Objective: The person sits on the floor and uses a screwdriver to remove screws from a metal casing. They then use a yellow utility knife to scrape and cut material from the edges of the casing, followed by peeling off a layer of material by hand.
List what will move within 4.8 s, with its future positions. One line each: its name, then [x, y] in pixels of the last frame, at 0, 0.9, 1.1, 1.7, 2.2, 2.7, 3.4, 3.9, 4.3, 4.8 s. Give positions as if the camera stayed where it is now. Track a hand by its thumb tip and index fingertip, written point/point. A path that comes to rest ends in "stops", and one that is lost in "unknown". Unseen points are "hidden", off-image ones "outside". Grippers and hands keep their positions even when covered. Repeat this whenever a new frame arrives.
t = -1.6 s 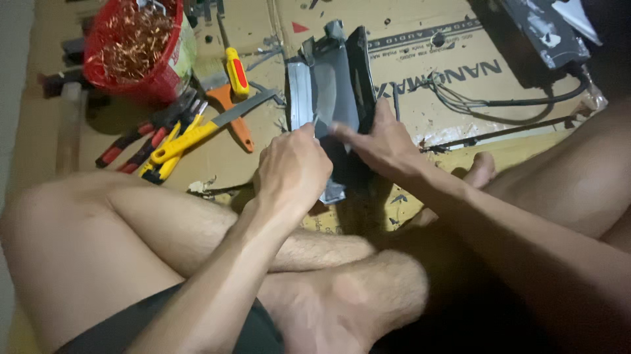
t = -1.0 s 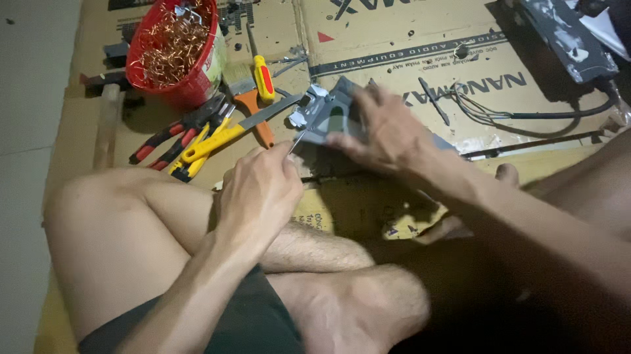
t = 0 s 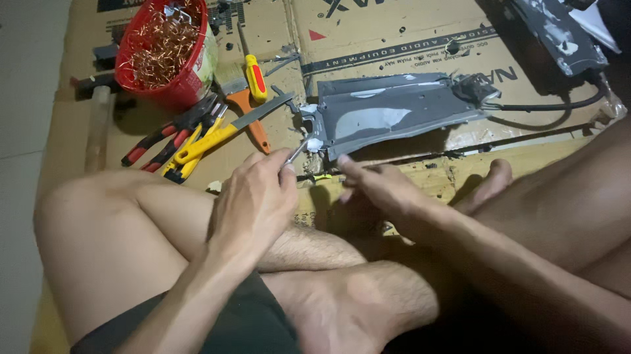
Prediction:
grey metal casing: [396, 111] [396, 106] [395, 109] [401, 107] [403, 105] [397, 107] [398, 100] [391, 96] [396, 96] [399, 95]
small thin screwdriver: [295, 155] [323, 156] [320, 158] [323, 151] [326, 148] [317, 160] [314, 154] [317, 155] [327, 145] hidden
left hand: [287, 168]/[294, 157] [314, 184]/[320, 165] [315, 167]/[326, 161] [321, 161]/[325, 157] [314, 172]/[329, 163] [313, 166]/[323, 158] [312, 161]/[317, 153] [311, 166]/[322, 156] [318, 167]/[328, 155] [325, 154]/[327, 142]
right hand: [341, 155]/[349, 179] [345, 134]/[365, 155] [346, 139]/[360, 157] [342, 141]/[347, 156] [341, 138]/[342, 153] [354, 155]/[366, 163] [336, 126]/[342, 128] [341, 137]/[347, 160] stops

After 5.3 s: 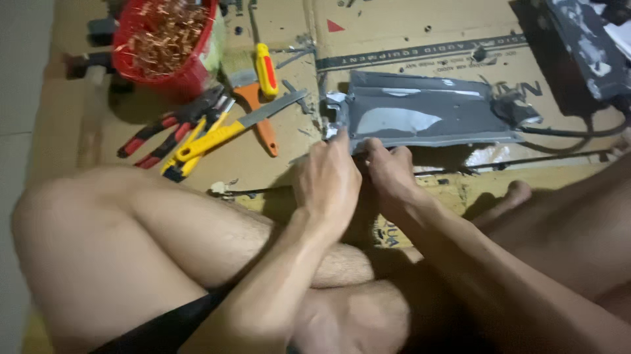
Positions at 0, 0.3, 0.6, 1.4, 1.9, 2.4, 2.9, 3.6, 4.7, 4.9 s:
grey metal casing: [426, 110] [426, 109] [427, 110] [426, 106] [426, 104] [425, 105] [426, 108] [433, 107] [439, 103] [441, 103]
left hand: [346, 159]/[352, 143] [343, 139]/[352, 137] [348, 160]/[352, 158] [353, 146]/[354, 154] [351, 155]/[352, 150] [322, 169]/[330, 149] [344, 154]/[340, 137] [349, 163]/[345, 144] [350, 134]/[348, 127] [353, 121]/[350, 118]
right hand: [360, 144]/[363, 166] [359, 145]/[361, 165] [354, 144]/[356, 162] [357, 139]/[362, 158] [359, 135]/[361, 156] [362, 120]/[383, 145] [378, 126]/[396, 144] [378, 121]/[390, 139] [372, 118]/[381, 138] [375, 120]/[381, 138]

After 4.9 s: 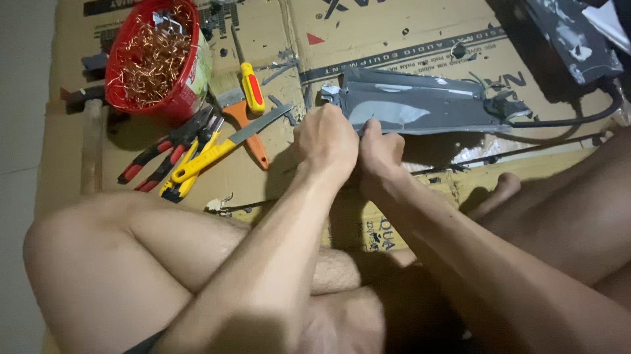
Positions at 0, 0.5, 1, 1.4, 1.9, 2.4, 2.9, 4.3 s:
grey metal casing: [420, 103] [419, 105] [408, 108] [414, 103] [414, 105] [415, 106] [412, 107] [407, 122]
left hand: [336, 129]/[335, 125] [333, 113]/[342, 119] [320, 96]/[324, 105] [327, 166]/[331, 162] [337, 134]/[336, 132] [332, 157]/[334, 161] [329, 165]/[333, 175] [330, 183]/[326, 165]
right hand: [358, 125]/[369, 142] [356, 125]/[368, 146] [354, 129]/[362, 151] [352, 117]/[368, 140] [357, 125]/[375, 144] [359, 130]/[369, 145] [359, 126]/[371, 150] [352, 143]/[358, 111]

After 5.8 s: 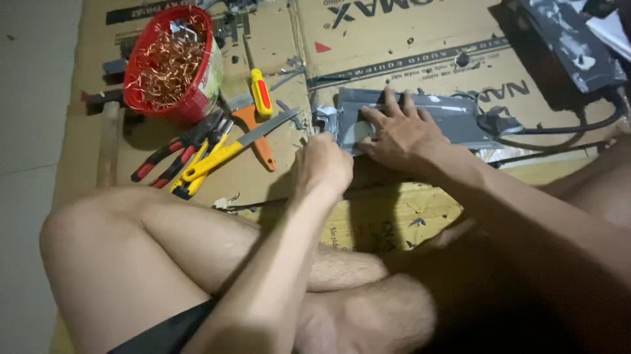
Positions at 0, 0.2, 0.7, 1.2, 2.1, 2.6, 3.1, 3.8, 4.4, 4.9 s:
grey metal casing: [414, 122] [413, 122] [413, 125] [418, 132] [419, 128] [418, 145] stops
left hand: [340, 156]/[339, 152] [343, 151]/[338, 146] [337, 152]/[339, 152] [337, 156]/[333, 157] [325, 190]/[321, 180] [313, 177]/[318, 167] [319, 185]/[322, 154] [325, 176]/[329, 151] [322, 190]/[318, 160] [319, 188]/[320, 159]
right hand: [362, 143]/[363, 112] [365, 139]/[364, 109] [364, 148]/[362, 119] [361, 149]/[365, 126] [358, 141]/[366, 114] [336, 172]/[360, 140] [342, 178]/[357, 128] stops

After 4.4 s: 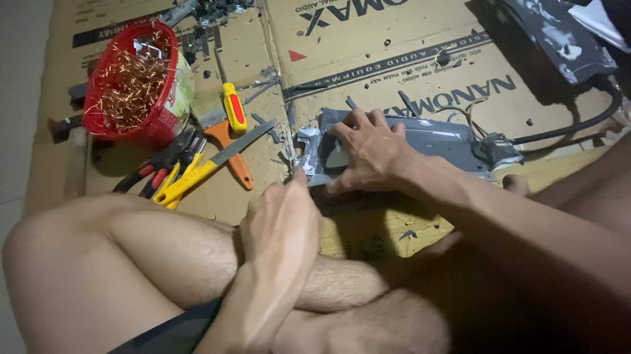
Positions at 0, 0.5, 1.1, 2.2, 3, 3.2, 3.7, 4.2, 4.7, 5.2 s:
left hand: [299, 207]/[294, 174] [296, 204]/[296, 173] [289, 192]/[301, 173] [315, 192]/[309, 175] [332, 186]/[317, 171] [323, 191]/[316, 184] [326, 178]/[314, 171] [309, 186]/[313, 173] [301, 170]/[301, 169] [302, 177]/[293, 178]

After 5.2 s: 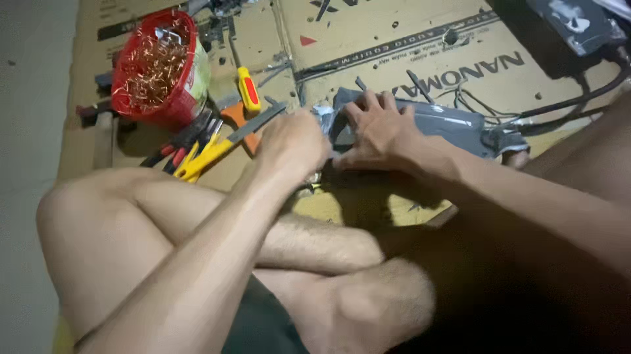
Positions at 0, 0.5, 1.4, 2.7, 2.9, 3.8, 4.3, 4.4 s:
left hand: [308, 153]/[300, 157] [311, 135]/[304, 138] [320, 145]/[310, 149] [319, 158]/[316, 163] [312, 163]/[311, 170] [304, 156]/[300, 155] [306, 158]/[297, 158] [304, 160]/[301, 154]

